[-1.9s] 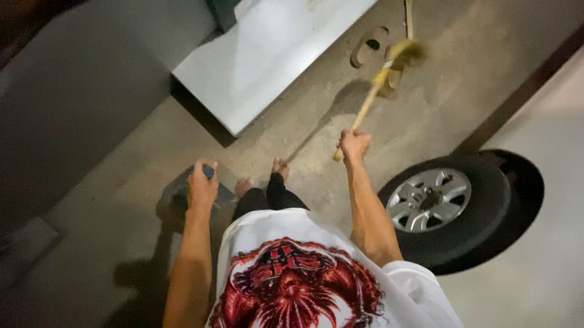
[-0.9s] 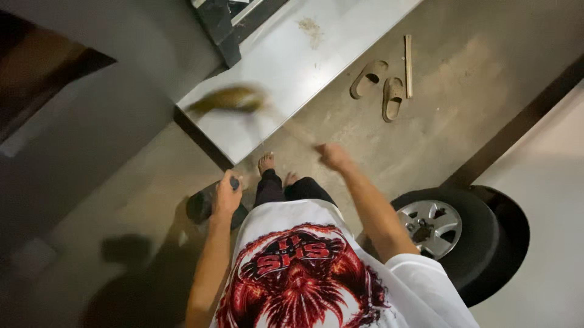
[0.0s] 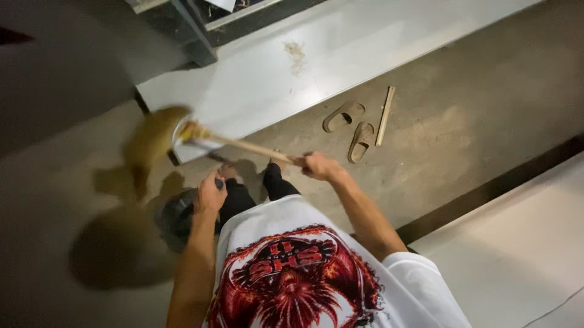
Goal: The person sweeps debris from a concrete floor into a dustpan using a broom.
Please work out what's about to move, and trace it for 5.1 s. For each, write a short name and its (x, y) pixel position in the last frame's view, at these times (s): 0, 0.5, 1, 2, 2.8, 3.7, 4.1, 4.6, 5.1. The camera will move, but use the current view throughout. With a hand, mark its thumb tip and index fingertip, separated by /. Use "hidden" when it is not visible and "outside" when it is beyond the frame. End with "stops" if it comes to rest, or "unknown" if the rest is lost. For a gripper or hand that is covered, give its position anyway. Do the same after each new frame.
yellow grass broom with wooden handle: (203, 135) (333, 97) (138, 177) (247, 177) (491, 88) outside outside outside (548, 13)
dark gray long-handled dustpan: (186, 213) (174, 244) (150, 271) (193, 254) (332, 221) (506, 56) (532, 52) (578, 80) (466, 123)
left hand: (224, 179)/(218, 177) (204, 212)/(199, 210) (185, 241)/(180, 236) (231, 225)/(224, 219) (354, 182)/(345, 173) (530, 39)/(519, 34) (555, 31)/(547, 33) outside (501, 84)/(487, 82)
right hand: (306, 170)/(291, 156) (315, 161)/(326, 156) (235, 200)/(225, 190) (297, 220)/(291, 209) (446, 146)/(443, 151) outside outside outside (575, 81)/(558, 76)

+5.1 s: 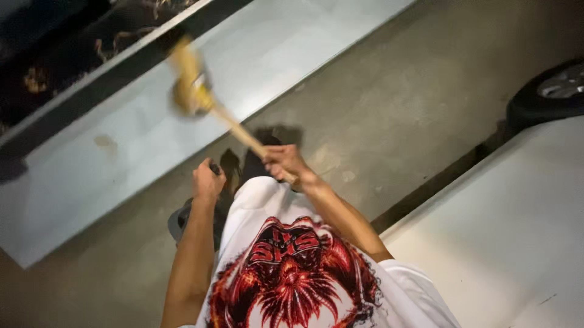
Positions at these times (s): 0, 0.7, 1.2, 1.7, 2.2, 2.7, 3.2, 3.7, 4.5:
yellow grass broom with wooden handle: (214, 108) (342, 43) (215, 99) (355, 7) (296, 45) (363, 36) (338, 40) (314, 61) outside
dark gray long-handled dustpan: (186, 219) (150, 214) (169, 201) (220, 197) (252, 184) (257, 184) (258, 186) (272, 166) (329, 108)
left hand: (219, 168)/(214, 165) (208, 170)/(201, 159) (233, 142)/(223, 131) (263, 130)/(252, 134) (286, 123)/(278, 125) (295, 127)/(287, 125) (296, 130)/(292, 127) (304, 109)/(299, 109) (348, 56)/(341, 59)
right hand: (268, 159)/(263, 152) (322, 100)/(318, 103) (274, 131)/(269, 124) (362, 47)/(361, 48) (353, 103)/(344, 98) (400, 77)/(393, 82) (379, 98)/(374, 91) (362, 86)/(355, 85) outside

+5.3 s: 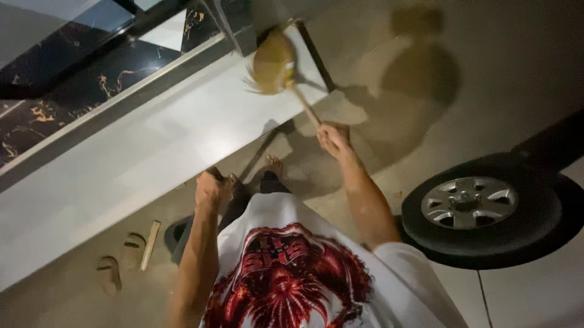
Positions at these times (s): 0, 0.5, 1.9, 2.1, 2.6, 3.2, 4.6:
yellow grass broom with wooden handle: (291, 85) (261, 102) (236, 112) (265, 126) (144, 228) (295, 122) (342, 106)
dark gray long-handled dustpan: (184, 237) (185, 243) (158, 292) (162, 297) (169, 316) (179, 276) (219, 258)
left hand: (231, 177)/(226, 183) (234, 181)/(226, 187) (184, 237)/(180, 237) (184, 244)/(180, 244) (182, 259)/(178, 256) (215, 211)/(208, 217) (246, 200)/(241, 199)
right hand: (323, 127)/(323, 127) (304, 159)/(302, 155) (276, 183)/(282, 178) (260, 178)/(266, 175) (215, 226)/(212, 218) (323, 169)/(327, 173) (350, 151)/(349, 152)

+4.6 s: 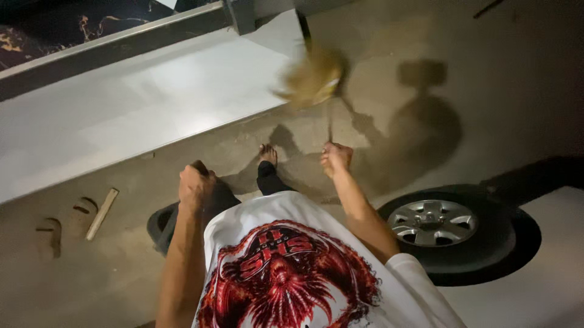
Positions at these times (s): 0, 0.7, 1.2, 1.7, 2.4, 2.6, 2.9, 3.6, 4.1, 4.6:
yellow grass broom with wooden handle: (327, 98) (220, 106) (231, 80) (108, 121) (128, 87) (173, 49) (172, 61) (242, 85) (95, 165) (147, 124)
dark gray long-handled dustpan: (170, 226) (177, 245) (176, 260) (162, 269) (107, 260) (114, 257) (131, 264) (125, 268) (130, 279) (135, 274)
left hand: (211, 172)/(206, 171) (205, 181)/(199, 181) (184, 193)/(179, 194) (169, 207)/(165, 206) (146, 193)/(139, 199) (144, 196)/(140, 197) (149, 204)/(145, 200) (146, 216)/(141, 213) (141, 228)/(136, 225) (143, 227)/(141, 227)
right hand: (326, 145)/(325, 146) (279, 149)/(278, 142) (252, 146)/(255, 144) (227, 151)/(217, 136) (239, 145)/(231, 129) (262, 146)/(267, 139) (213, 143)/(216, 135) (250, 143)/(258, 134) (176, 190)/(172, 177) (191, 175)/(198, 170)

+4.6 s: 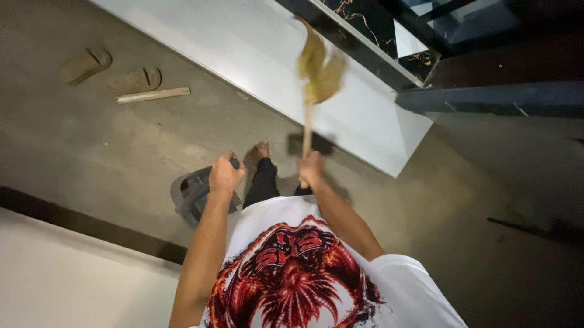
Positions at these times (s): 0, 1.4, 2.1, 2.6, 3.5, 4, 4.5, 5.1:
yellow grass broom with wooden handle: (309, 98) (230, 14) outside outside (295, 83) (151, 39) (233, 71) outside
dark gray long-handled dustpan: (199, 193) (196, 156) (147, 141) (92, 122) (107, 134) (95, 178) (39, 159) outside
left hand: (241, 165)/(235, 161) (239, 115)/(232, 109) (190, 96)/(181, 86) (147, 91)/(141, 84) (160, 114)/(154, 108) (132, 134)/(124, 129) (83, 124)/(81, 125) (8, 98)/(5, 98)
right hand: (298, 160)/(303, 160) (296, 120)/(297, 98) (271, 84)/(273, 61) (209, 51)/(216, 57) (252, 121)/(260, 121) (231, 128)/(232, 111) (208, 121)/(218, 126) (127, 107)/(131, 87)

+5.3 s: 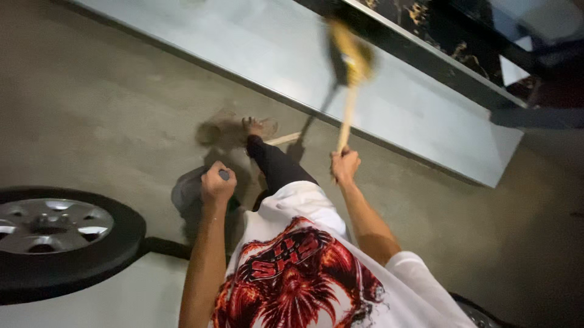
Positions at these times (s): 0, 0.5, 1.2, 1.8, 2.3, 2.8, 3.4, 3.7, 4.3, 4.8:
yellow grass broom with wooden handle: (353, 82) (222, 21) (315, 59) (233, 44) (395, 44) outside (346, 10) outside outside outside
dark gray long-handled dustpan: (195, 191) (196, 179) (137, 119) (137, 135) (167, 109) (158, 96) (160, 74) (133, 70) (67, 72) (47, 50)
left hand: (229, 170)/(225, 171) (183, 150)/(178, 154) (177, 106)/(173, 107) (181, 112)/(176, 111) (191, 84)/(186, 85) (186, 68)/(180, 65) (195, 55)/(190, 56) (176, 50)/(170, 50) (102, 48)/(97, 49) (99, 45)/(100, 42)
right hand: (335, 153)/(338, 152) (236, 90)/(241, 91) (286, 143)/(292, 143) (270, 162)/(278, 144) (336, 98)/(323, 108) (307, 102)/(309, 78) (303, 85)/(309, 86) (274, 91)/(277, 79) (198, 40)/(205, 42) (188, 76)/(193, 64)

